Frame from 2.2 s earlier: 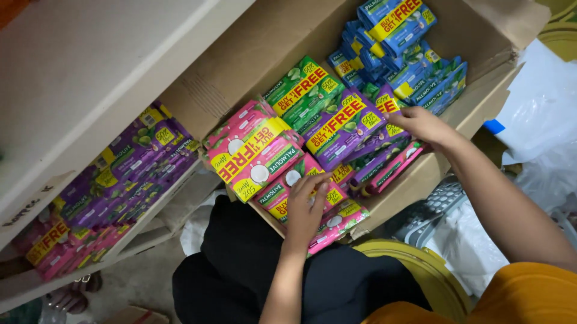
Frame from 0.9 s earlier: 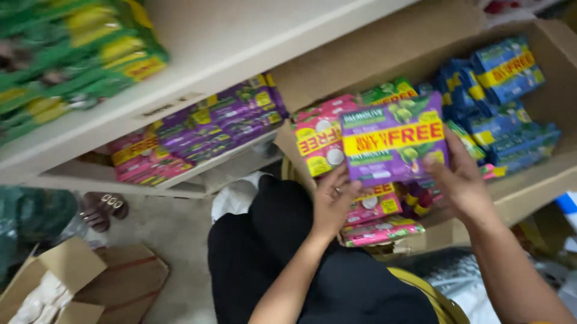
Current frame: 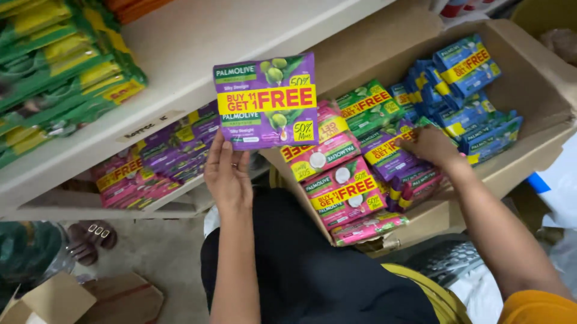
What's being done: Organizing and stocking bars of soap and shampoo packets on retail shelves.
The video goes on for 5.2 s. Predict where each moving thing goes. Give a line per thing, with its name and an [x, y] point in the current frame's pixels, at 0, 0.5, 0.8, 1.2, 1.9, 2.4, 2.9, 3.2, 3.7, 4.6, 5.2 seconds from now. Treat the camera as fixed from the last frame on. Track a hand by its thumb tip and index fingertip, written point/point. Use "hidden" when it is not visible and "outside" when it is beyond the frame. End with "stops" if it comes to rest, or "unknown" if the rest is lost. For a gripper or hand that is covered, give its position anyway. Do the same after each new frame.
purple Palmolive sachet pack: [266, 101] [206, 63] [188, 70] [188, 70] [188, 70] [188, 70] [188, 70] [188, 70] [188, 70] hidden hidden
purple Palmolive sachet pack: [392, 151] [419, 115] [258, 48] [187, 57] [185, 53] [185, 52] [177, 38] [177, 38] [177, 38] hidden hidden
purple Palmolive sachet pack: hidden [380, 160] [380, 160] [380, 160] [380, 160] [380, 160] [380, 160] [396, 148] [396, 145] [335, 122] [334, 128]
purple Palmolive sachet pack: [410, 180] [410, 180] [410, 180] [410, 180] [410, 180] [410, 180] [410, 180] [410, 180] [410, 180] [423, 178] [415, 133]
left hand: [228, 143]/[225, 131] [181, 120]/[172, 108] [174, 106]/[162, 101] [175, 101]/[154, 92] [161, 104]/[154, 98] [181, 99]/[161, 85] [316, 152]/[306, 133] [353, 157]/[345, 136] [350, 156]/[343, 135] [325, 139]/[321, 127] [330, 137]/[329, 130]
right hand: [399, 144]/[417, 147] [432, 113]/[457, 80] [307, 36]/[308, 2] [237, 75]/[225, 30] unknown

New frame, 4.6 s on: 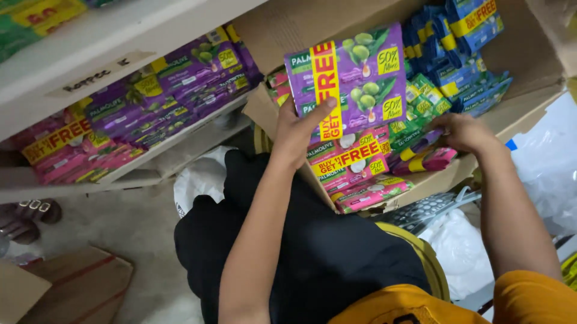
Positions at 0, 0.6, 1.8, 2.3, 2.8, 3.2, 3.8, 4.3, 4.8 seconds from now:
purple Palmolive sachet pack: [347, 81] [343, 89] [285, 73] [287, 78] [283, 79] [309, 78] outside outside outside
purple Palmolive sachet pack: [419, 148] [437, 98] [311, 11] outside outside outside outside hidden hidden
left hand: [332, 101]/[326, 87] [335, 100]/[332, 92] [279, 76]/[286, 72] [283, 80]/[290, 76] [280, 84]/[286, 77] [292, 84]/[295, 76] [237, 90]/[268, 73] [253, 82]/[282, 71] [261, 81]/[288, 71]
right hand: [440, 142]/[429, 125] [492, 95]/[495, 71] outside unknown

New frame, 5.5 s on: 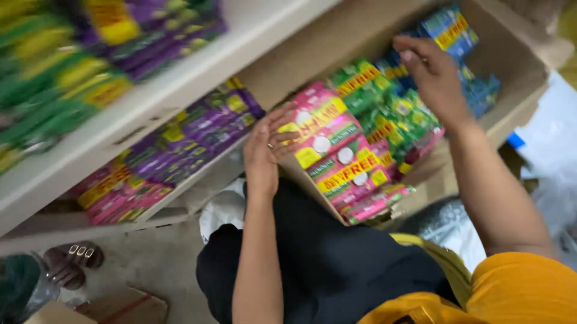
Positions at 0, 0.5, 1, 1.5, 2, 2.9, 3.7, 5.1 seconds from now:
pink Palmolive sachet pack: [317, 124] [321, 116] [372, 125] [450, 91] [388, 109] [388, 109] hidden hidden
pink Palmolive sachet pack: hidden hidden [308, 114] [308, 114] [327, 121] [421, 123] stops
pink Palmolive sachet pack: [348, 174] [348, 174] [348, 174] [348, 174] [348, 174] [345, 168] [397, 112] [366, 162]
pink Palmolive sachet pack: hidden hidden hidden hidden hidden [379, 181] [286, 107] hidden
purple Palmolive sachet pack: hidden hidden hidden hidden hidden hidden [318, 186] [345, 152]
left hand: [261, 126]/[280, 114] [287, 128]/[282, 114] [324, 152]/[300, 132] [288, 134]/[259, 116] [351, 163]/[344, 147] [352, 200]/[360, 181] [259, 129]/[262, 115] [339, 171]/[332, 141]
right hand: [404, 55]/[399, 40] [376, 138]/[368, 124] [355, 128]/[350, 118] [392, 102]/[405, 81] [359, 130]/[365, 108] [392, 159]/[370, 156] [422, 110]/[403, 102] [353, 160]/[353, 142]

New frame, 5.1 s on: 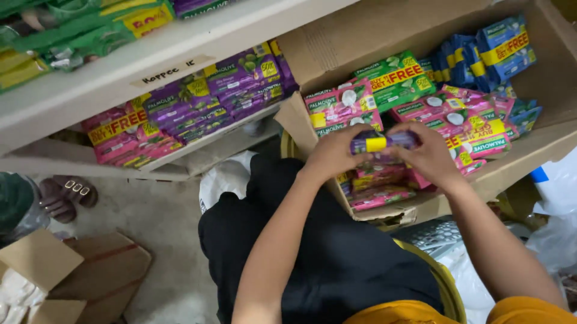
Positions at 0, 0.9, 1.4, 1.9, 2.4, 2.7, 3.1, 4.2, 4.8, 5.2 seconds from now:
purple Palmolive sachet pack: [383, 142] [467, 84] outside outside outside outside outside stops
purple Palmolive sachet pack: hidden hidden [342, 102] [338, 108] [329, 102] [335, 108] [313, 95] outside outside outside
left hand: [370, 160]/[371, 129] [363, 158]/[371, 139] [322, 111]/[308, 92] [321, 113]/[309, 93] [318, 109]/[303, 88] [320, 112]/[308, 89] [318, 112]/[305, 90] [274, 104]/[291, 87] [290, 103]/[302, 88] [321, 107]/[315, 91]
right hand: [387, 153]/[391, 135] [473, 126]/[472, 96] outside outside outside outside [307, 89]/[305, 52] outside outside [401, 106]/[394, 90]

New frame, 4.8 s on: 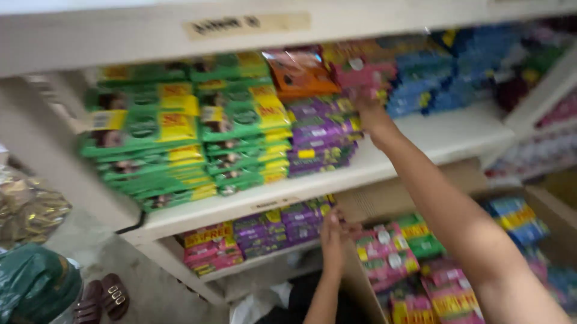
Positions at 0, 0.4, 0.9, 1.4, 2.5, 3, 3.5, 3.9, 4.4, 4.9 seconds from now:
purple Palmolive sachet pack: hidden [379, 287] [379, 287] [385, 286] [400, 171] [349, 142] [304, 115] [301, 116] [304, 118] [306, 121]
pink Palmolive sachet pack: [386, 255] [386, 255] [395, 230] [384, 225] [376, 232] [374, 240] [373, 241] [376, 241] [378, 227] [382, 228]
left hand: [332, 218]/[341, 208] [357, 224]/[352, 211] [366, 237]/[364, 221] [390, 269]/[385, 240] [338, 215]/[358, 216] [350, 222]/[368, 222] [351, 222]/[369, 222] [351, 222]/[369, 223] [372, 236]/[372, 227] [375, 248]/[375, 234]
right hand: [353, 99]/[350, 94] [420, 228]/[413, 216] [373, 287]/[371, 275] [389, 294]/[384, 277] [435, 171]/[426, 161] unknown

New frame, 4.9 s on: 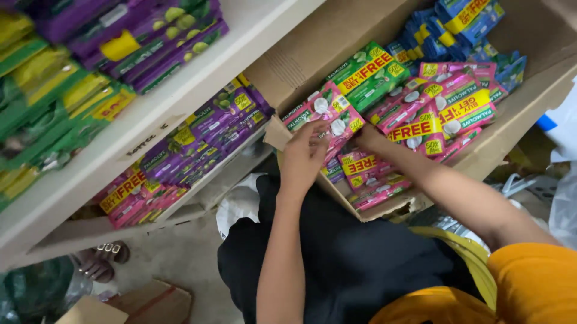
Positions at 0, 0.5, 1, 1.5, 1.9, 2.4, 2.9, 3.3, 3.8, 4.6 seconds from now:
purple Palmolive sachet pack: [334, 171] [356, 165] [369, 116] [329, 70] outside outside outside outside outside outside
pink Palmolive sachet pack: [325, 117] [331, 109] [337, 136] [344, 166] stops
left hand: [327, 139]/[324, 122] [336, 138]/[331, 120] [341, 136]/[336, 123] [330, 151]/[315, 117] [329, 148]/[317, 116] [331, 147]/[320, 117] [332, 146]/[320, 117] [337, 149]/[326, 120] [305, 132]/[300, 118] [303, 130]/[301, 121]
right hand: [349, 142]/[345, 124] [376, 165]/[379, 157] [406, 118]/[418, 89] [380, 77]/[390, 28] outside outside outside [133, 4]/outside [326, 124]/[320, 114] [308, 114]/[310, 108]

